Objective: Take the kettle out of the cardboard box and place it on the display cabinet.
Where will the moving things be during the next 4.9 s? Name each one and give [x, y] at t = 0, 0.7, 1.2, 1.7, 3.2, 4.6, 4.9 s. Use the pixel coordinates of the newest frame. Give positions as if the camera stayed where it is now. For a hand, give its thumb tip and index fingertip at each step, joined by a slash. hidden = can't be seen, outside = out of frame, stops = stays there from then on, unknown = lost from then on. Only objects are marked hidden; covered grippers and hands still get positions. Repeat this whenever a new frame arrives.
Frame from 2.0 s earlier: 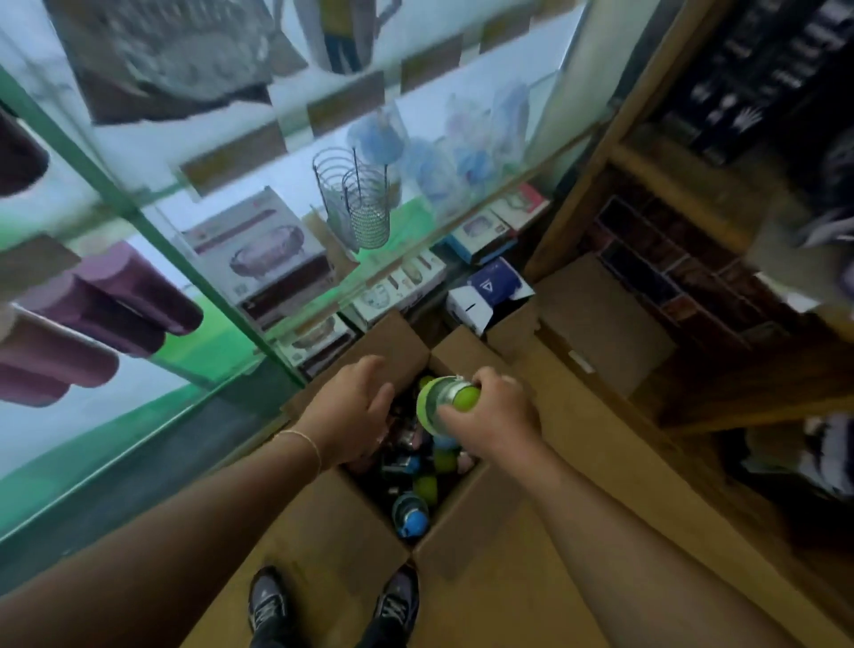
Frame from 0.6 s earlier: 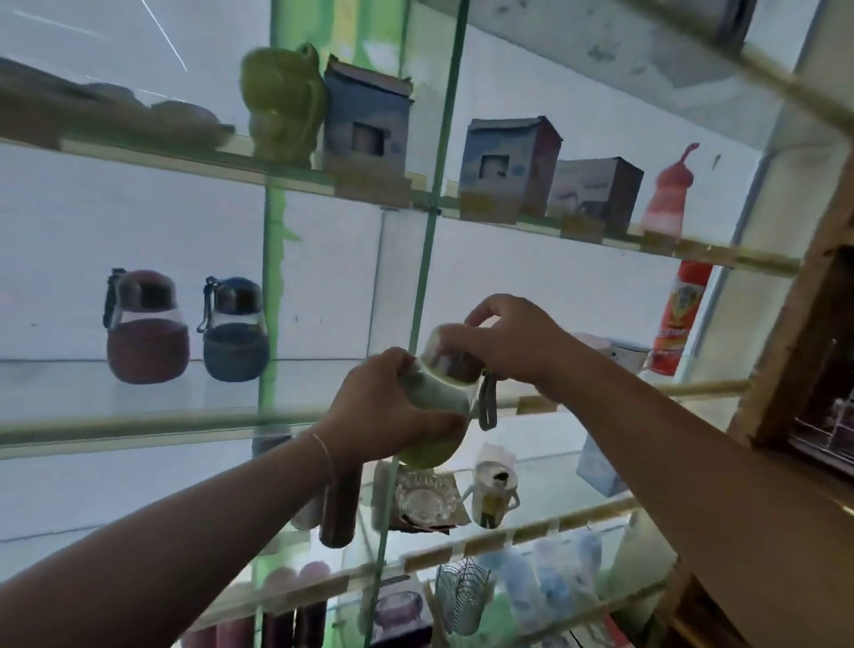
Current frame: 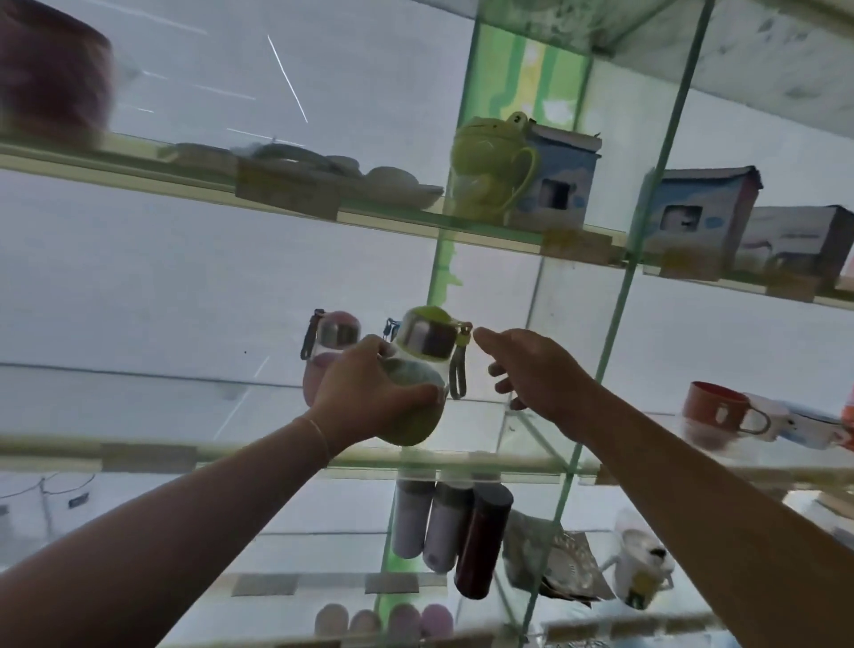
green-sleeved glass bottle: [416, 377] [256, 335] [241, 343] [252, 352] hidden hidden hidden
left hand: [441, 388]/[403, 358] [276, 340]/[250, 323] [262, 349]/[234, 335] [270, 357]/[242, 341] [642, 602]/[631, 559] outside outside
right hand: [476, 325]/[481, 355] [364, 356]/[365, 372] [347, 359]/[349, 371] [339, 376]/[346, 390] [690, 575]/[686, 592] outside outside

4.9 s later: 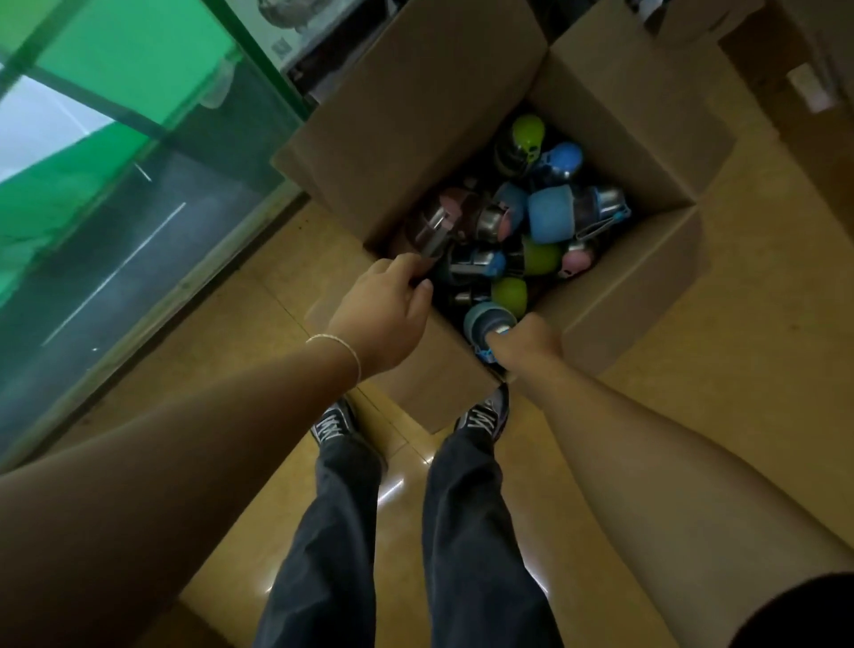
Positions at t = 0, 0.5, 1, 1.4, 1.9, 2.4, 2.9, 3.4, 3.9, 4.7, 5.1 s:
blue-sleeved glass bottle: [490, 329] [489, 324] [564, 264] hidden hidden hidden hidden hidden hidden hidden hidden
left hand: [429, 276]/[425, 253] [420, 283]/[412, 258] [432, 201]/[410, 155] unknown
right hand: [489, 334]/[513, 331] [484, 341]/[513, 325] [563, 283]/[612, 251] unknown

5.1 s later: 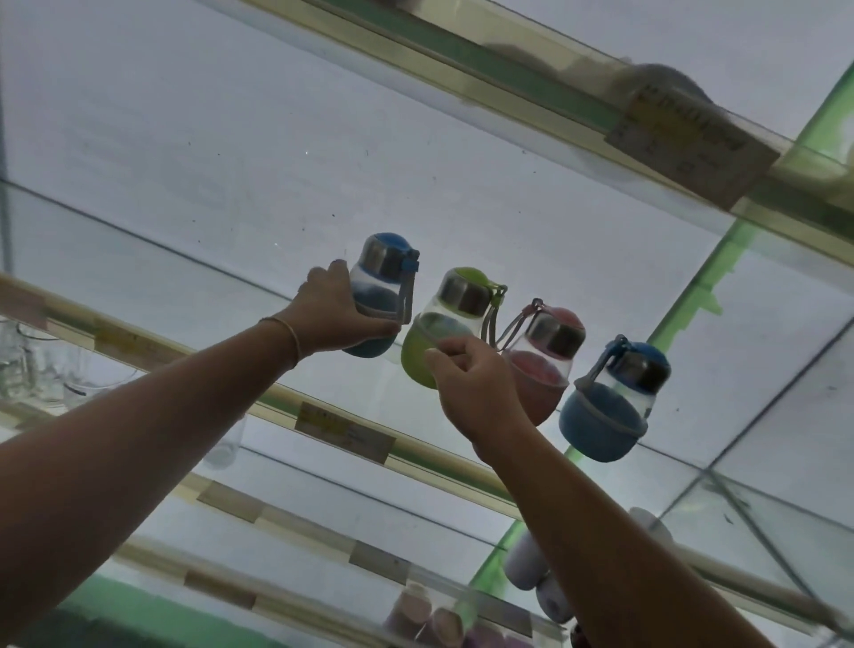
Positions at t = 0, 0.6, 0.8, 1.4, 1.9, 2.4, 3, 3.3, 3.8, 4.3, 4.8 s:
left hand: [404, 330]/[358, 278] [645, 452]/[654, 420] [796, 599]/[801, 566] outside outside outside outside outside outside outside outside
right hand: [432, 347]/[434, 342] [680, 463]/[670, 453] [836, 584]/[818, 565] outside outside outside outside outside outside outside outside

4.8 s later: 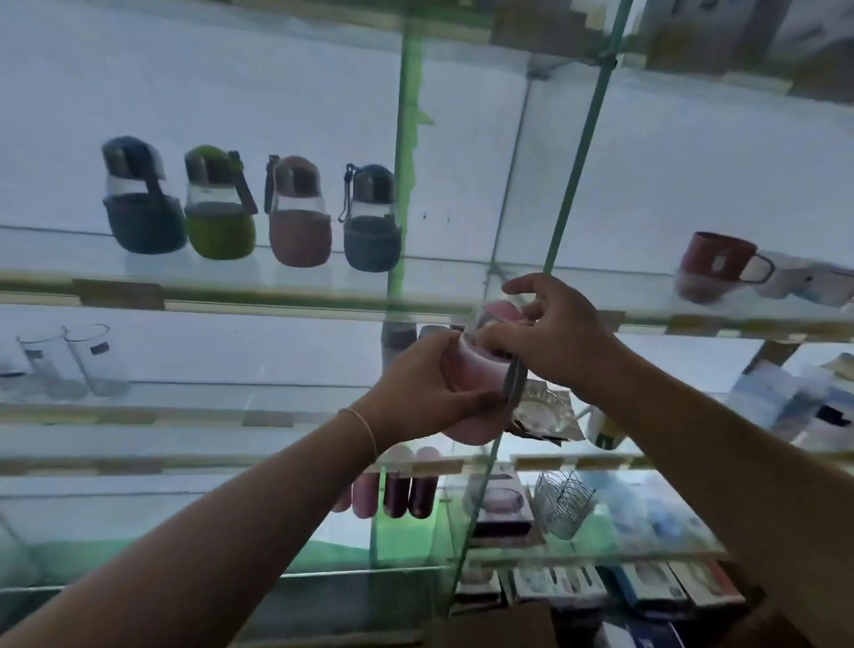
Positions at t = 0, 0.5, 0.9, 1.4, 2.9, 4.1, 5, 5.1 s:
pink-sleeved glass bottle: [483, 374] [351, 280] [200, 213] [31, 167] [2, 174] hidden hidden hidden
left hand: [501, 397]/[482, 356] [386, 297]/[351, 259] [228, 219]/[204, 196] [53, 176]/[17, 153] [66, 181]/[1, 126] [519, 474]/[517, 451] outside/[489, 647] outside
right hand: [478, 333]/[499, 286] [342, 232]/[367, 178] [183, 149]/[220, 109] [75, 122]/[120, 126] [179, 219]/[211, 212] [583, 468]/[582, 467] outside outside

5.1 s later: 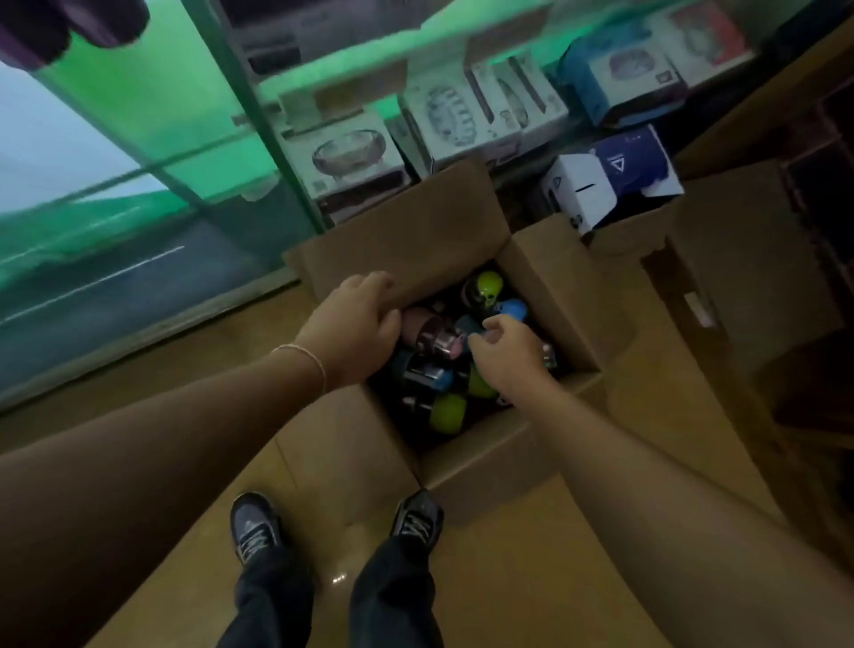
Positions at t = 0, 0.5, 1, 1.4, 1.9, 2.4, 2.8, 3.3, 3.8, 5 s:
left hand: [400, 307]/[393, 274] [390, 334]/[390, 307] [379, 326]/[381, 303] [373, 336]/[374, 310] [382, 329]/[381, 294] unknown
right hand: [473, 329]/[485, 322] [433, 344]/[453, 340] [429, 334]/[449, 337] [428, 331]/[448, 329] [447, 327]/[465, 315] unknown

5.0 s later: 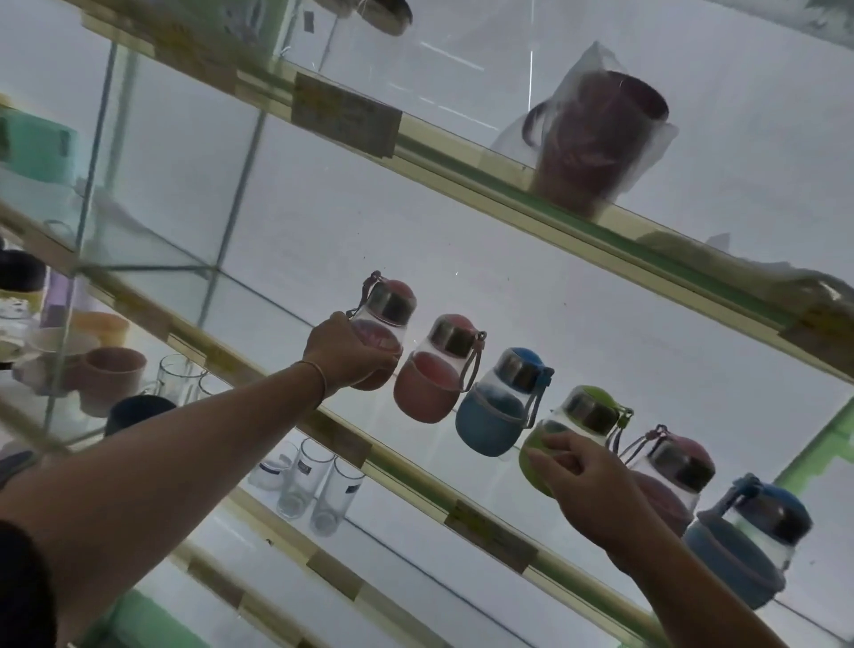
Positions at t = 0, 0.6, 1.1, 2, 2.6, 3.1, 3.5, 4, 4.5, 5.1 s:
left hand: [402, 358]/[367, 336] [412, 365]/[378, 340] [399, 371]/[349, 343] outside outside outside outside outside outside outside
right hand: [532, 450]/[537, 446] [506, 437]/[509, 434] [489, 444]/[491, 441] outside outside outside outside outside outside outside

